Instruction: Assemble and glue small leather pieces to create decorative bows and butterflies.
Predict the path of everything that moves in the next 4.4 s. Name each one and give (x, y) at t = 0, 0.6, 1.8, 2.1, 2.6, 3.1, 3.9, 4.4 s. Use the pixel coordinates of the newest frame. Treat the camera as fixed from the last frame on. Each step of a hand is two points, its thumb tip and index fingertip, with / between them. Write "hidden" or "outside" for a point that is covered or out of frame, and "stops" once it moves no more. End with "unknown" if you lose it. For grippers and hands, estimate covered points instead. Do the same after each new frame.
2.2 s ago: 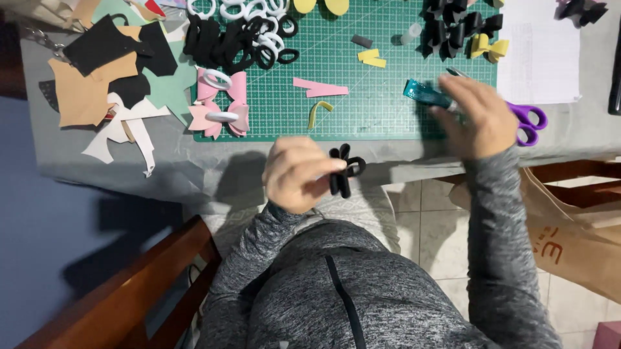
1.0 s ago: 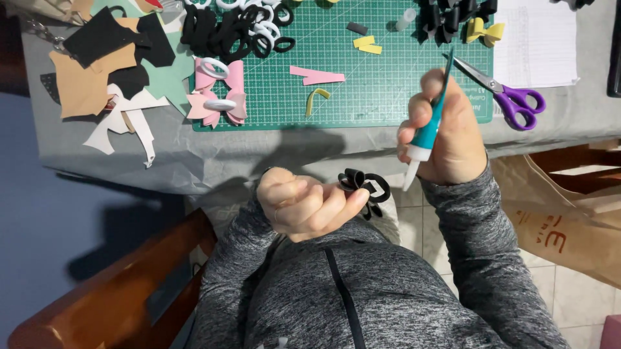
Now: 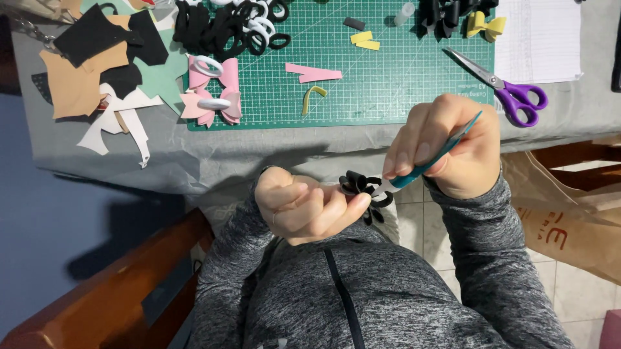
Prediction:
black bow with hair tie: (365, 193) (367, 196) (367, 197) (368, 198) (370, 199) (372, 197) (337, 127) (348, 150)
teal glue tube: (427, 163) (432, 170) (441, 173) (444, 174) (448, 170) (470, 152) (420, 87) (420, 87)
left hand: (356, 199)/(367, 196) (363, 208)/(369, 200) (361, 206)/(371, 200) (362, 206)/(372, 200) (365, 206)/(374, 202) (360, 199)/(370, 200) (337, 137)/(334, 115) (353, 164)/(353, 149)
right hand: (434, 165)/(426, 152) (426, 181)/(426, 165) (442, 183)/(438, 164) (438, 185)/(437, 167) (440, 179)/(437, 161) (483, 139)/(470, 132) (414, 83)/(421, 66) (369, 159)/(384, 138)

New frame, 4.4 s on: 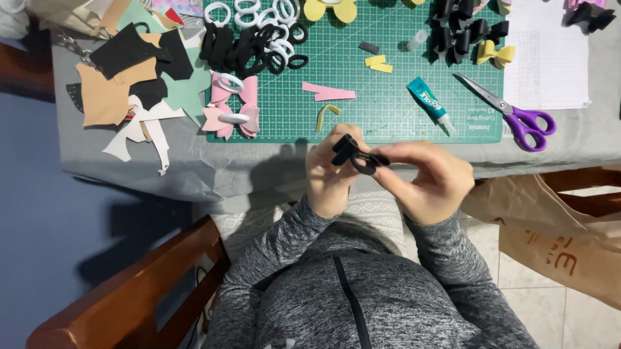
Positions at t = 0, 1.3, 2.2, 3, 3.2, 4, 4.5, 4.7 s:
black bow with hair tie: (357, 156) (360, 168) (332, 152) (340, 157) (342, 160) stops
small black leather strip: (369, 47) (369, 47) (369, 47) (380, 130) (372, 160) (361, 167) stops
left hand: (361, 169)/(362, 155) (370, 179)/(374, 164) (334, 158)/(338, 148) (344, 161)/(345, 151) (349, 164)/(347, 153) stops
right hand: (376, 165)/(391, 146) (388, 181)/(383, 172) (387, 43)/(389, 37) (387, 126)/(394, 117) (379, 163)/(392, 153) (360, 169)/(382, 165) (361, 167)/(391, 168) (362, 168)/(390, 170)

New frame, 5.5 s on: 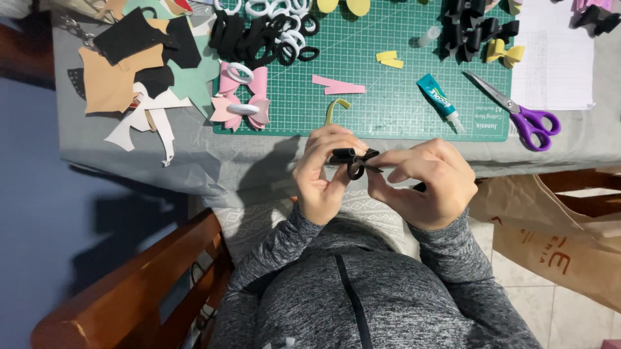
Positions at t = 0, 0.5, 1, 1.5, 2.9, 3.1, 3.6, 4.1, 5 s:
black bow with hair tie: (354, 161) (351, 159) (346, 161) (352, 167) (355, 165) (353, 165) (350, 164) (323, 151) (297, 161)
small black leather strip: (374, 168) (372, 166) (434, 167) (391, 185) (376, 173) (372, 173) (369, 171) (410, 98) hidden
left hand: (355, 158)/(357, 149) (354, 158)/(355, 149) (353, 166)/(353, 159) (359, 172)/(357, 160) (358, 163)/(359, 154) (357, 164)/(358, 156) (354, 160)/(353, 153) (331, 158)/(329, 147) (299, 165)/(301, 156)
right hand: (371, 170)/(398, 174) (370, 169)/(394, 170) (428, 161)/(475, 171) (391, 192)/(419, 207) (379, 174)/(398, 190) (377, 176)/(403, 201) (374, 173)/(395, 190) (413, 100)/(431, 92) outside

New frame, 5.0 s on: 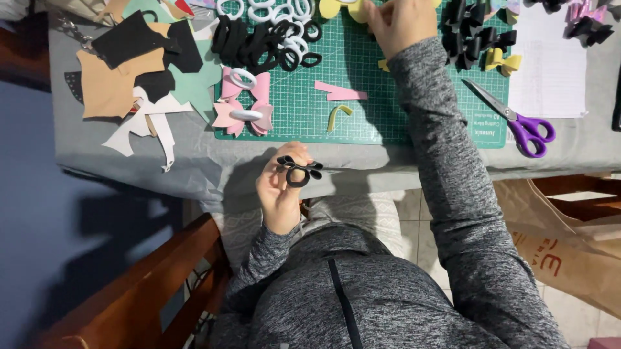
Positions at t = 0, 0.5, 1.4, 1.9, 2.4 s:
black bow with hair tie: (299, 170) (300, 170) (346, 175) (349, 182) (349, 185)
yellow butterfly with white hair tie: (347, 6) (392, 49) (379, 123) stops
left hand: (301, 174)/(303, 165) (302, 172)/(302, 165) (352, 179)/(353, 168) (358, 186)/(357, 182) (358, 189)/(357, 185)
right hand: (368, 8)/(382, 10) (416, 60)/(427, 41) (379, 192)/(392, 171) (364, 194)/(382, 173) (364, 195)/(382, 178)

